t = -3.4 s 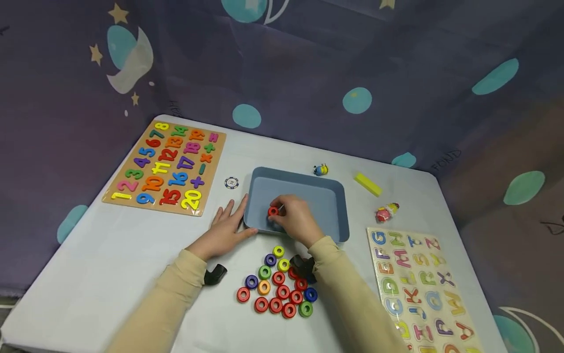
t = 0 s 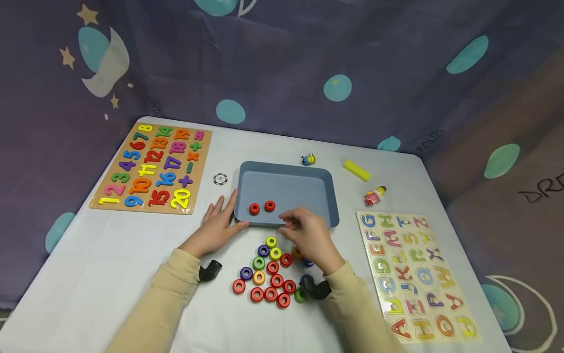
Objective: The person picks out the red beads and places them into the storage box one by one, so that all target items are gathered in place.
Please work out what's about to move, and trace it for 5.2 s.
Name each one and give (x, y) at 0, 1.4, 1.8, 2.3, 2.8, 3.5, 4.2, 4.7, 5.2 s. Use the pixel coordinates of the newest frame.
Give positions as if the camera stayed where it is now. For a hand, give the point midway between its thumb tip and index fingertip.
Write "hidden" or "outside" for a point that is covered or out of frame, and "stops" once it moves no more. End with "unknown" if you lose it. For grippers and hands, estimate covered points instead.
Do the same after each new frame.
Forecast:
red ring bead: (289, 286) (300, 229) (280, 212) (273, 216) stops
red ring bead: (283, 300) (283, 300) (283, 300) (283, 300) (283, 300) (287, 301) (287, 206) (285, 213) (286, 212)
right hand: (287, 227) (304, 234) (288, 212) (291, 220) (286, 285) (292, 302) (293, 208) (295, 213) (292, 253)

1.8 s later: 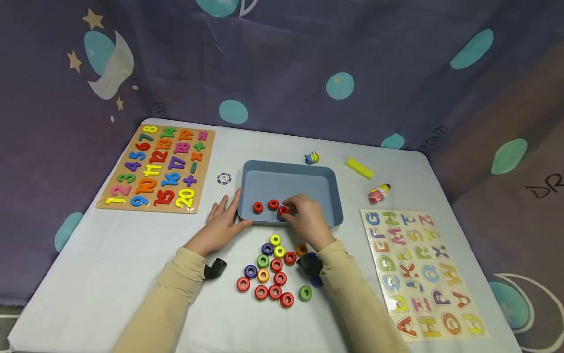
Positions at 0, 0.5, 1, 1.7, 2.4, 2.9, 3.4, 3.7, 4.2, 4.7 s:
red ring bead: (287, 299) (287, 299) (287, 299) (291, 298) (290, 204) (288, 211) stops
red ring bead: (290, 258) (290, 258) (290, 258) (290, 258) (290, 258) (290, 258) (290, 258) (291, 256) (298, 250) (305, 214)
right hand: (291, 211) (294, 219) (290, 282) (296, 300) (297, 206) (298, 211) (296, 251) (295, 259) (304, 252) (312, 215)

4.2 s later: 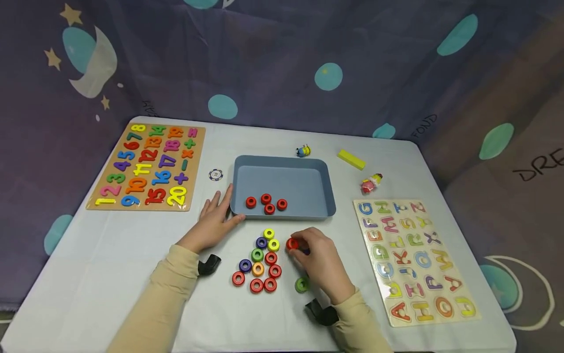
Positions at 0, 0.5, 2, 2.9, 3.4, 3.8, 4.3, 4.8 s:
red ring bead: (293, 243) (298, 207) (294, 212) stops
red ring bead: (275, 271) (275, 271) (275, 271) (281, 244) (281, 188) (276, 193) stops
right hand: (298, 245) (305, 209) (282, 274) (289, 244) (288, 189) (290, 190) (278, 230) (272, 288)

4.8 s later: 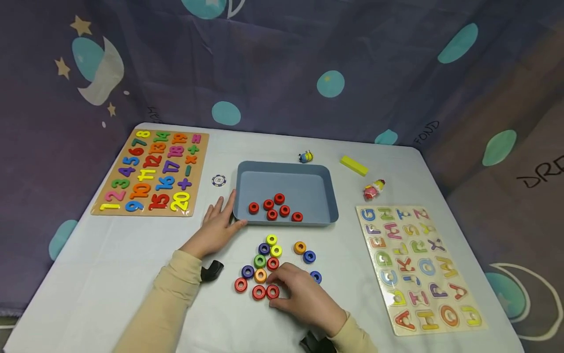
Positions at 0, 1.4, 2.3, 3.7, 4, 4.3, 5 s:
red ring bead: (273, 291) (297, 204) stops
red ring bead: (273, 264) (273, 264) (273, 263) (296, 206) (294, 191) stops
right hand: (275, 294) (304, 203) (283, 254) (301, 211) (300, 192) (299, 193) (282, 231)

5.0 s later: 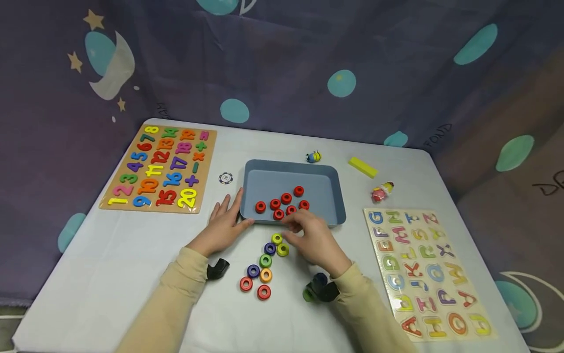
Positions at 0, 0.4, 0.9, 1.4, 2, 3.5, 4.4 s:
red ring bead: (264, 291) (264, 291) (262, 295) (283, 266) (317, 204) (315, 213) (315, 213)
right hand: (289, 231) (272, 282) (263, 299) (287, 268) (323, 204) (251, 285) (254, 282)

